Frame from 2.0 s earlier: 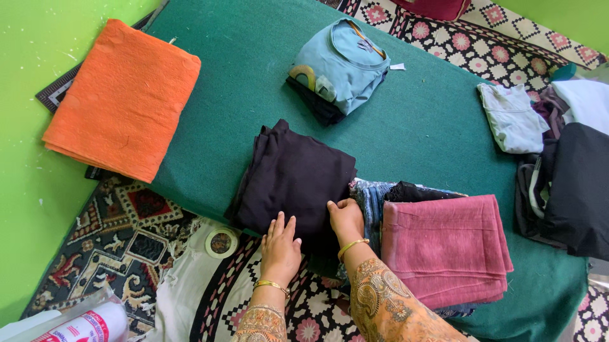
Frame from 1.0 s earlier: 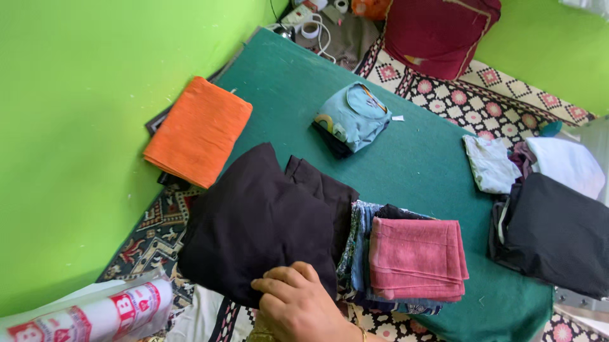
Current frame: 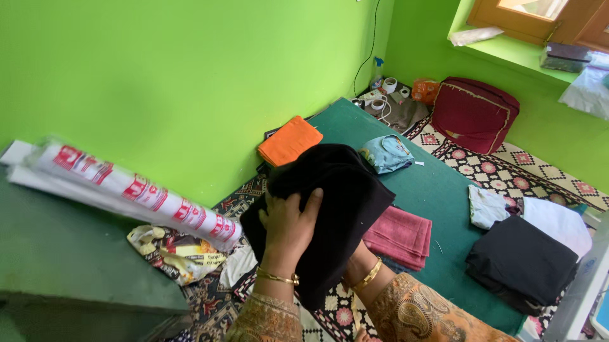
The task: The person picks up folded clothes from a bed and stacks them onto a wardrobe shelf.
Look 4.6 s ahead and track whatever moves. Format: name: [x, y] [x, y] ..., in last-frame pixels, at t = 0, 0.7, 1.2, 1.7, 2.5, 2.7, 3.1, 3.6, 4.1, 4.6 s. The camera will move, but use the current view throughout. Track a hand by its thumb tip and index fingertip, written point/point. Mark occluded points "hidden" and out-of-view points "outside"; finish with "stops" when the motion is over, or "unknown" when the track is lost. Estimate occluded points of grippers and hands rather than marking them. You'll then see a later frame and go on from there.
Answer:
folded black garment: [324, 214] outside outside outside outside outside outside outside outside outside
left hand: [321, 193]/[305, 208] outside outside outside outside outside outside outside outside outside
right hand: [332, 216]/[316, 219] outside outside outside outside outside outside outside outside outside

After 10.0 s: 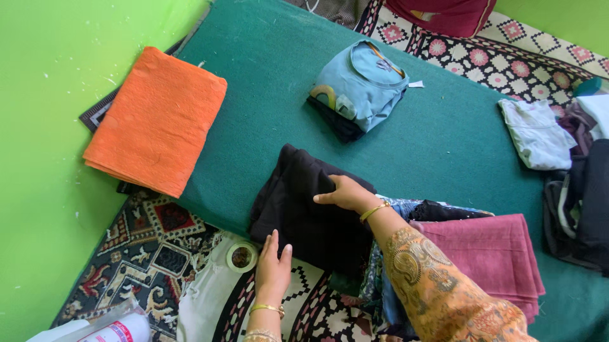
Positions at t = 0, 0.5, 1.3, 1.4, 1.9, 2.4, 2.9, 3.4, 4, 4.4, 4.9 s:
folded black trousers: [309, 214] outside hidden hidden hidden hidden hidden hidden hidden hidden hidden
left hand: [290, 245]/[275, 228] [252, 271]/[244, 234] unknown
right hand: [316, 200]/[322, 181] outside outside/[402, 323] outside unknown

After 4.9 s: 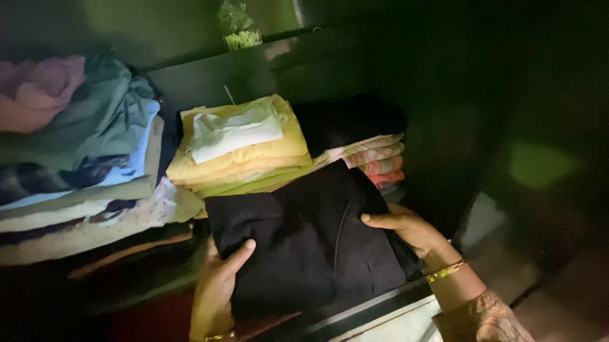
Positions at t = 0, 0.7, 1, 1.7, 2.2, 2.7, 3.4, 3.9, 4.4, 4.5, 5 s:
folded black trousers: [306, 245] [239, 67] [234, 98] [239, 104] [239, 122] [243, 128] [210, 105] [210, 105] hidden hidden hidden
left hand: [252, 242]/[236, 213] [190, 66]/[151, 18] [177, 88]/[148, 49] [242, 118]/[235, 113] [229, 112]/[231, 116] [229, 110]/[209, 106] [259, 156]/[265, 146] [487, 271]/[489, 260] outside outside outside
right hand: [366, 218]/[358, 218] [319, 68]/[331, 54] [274, 89]/[279, 78] [247, 83]/[251, 62] [232, 112]/[241, 96] [244, 97]/[257, 88] [314, 165]/[316, 158] [496, 281]/[495, 257] outside outside outside

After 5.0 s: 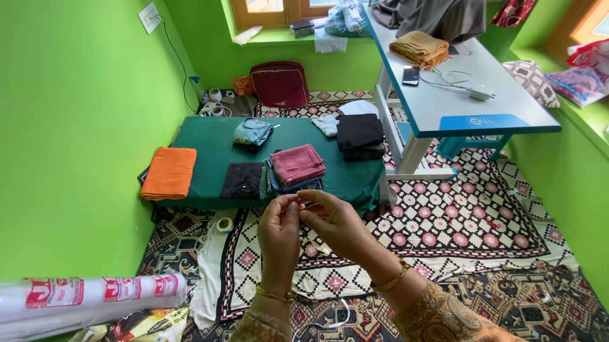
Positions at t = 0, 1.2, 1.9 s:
flat folded charcoal cloth: [243, 181] [243, 181] [268, 187]
left hand: [293, 201]/[298, 195] [257, 162]/[257, 161] [269, 185]/[269, 186]
right hand: [300, 213]/[298, 195] [268, 157]/[265, 159] [276, 171]/[277, 165]

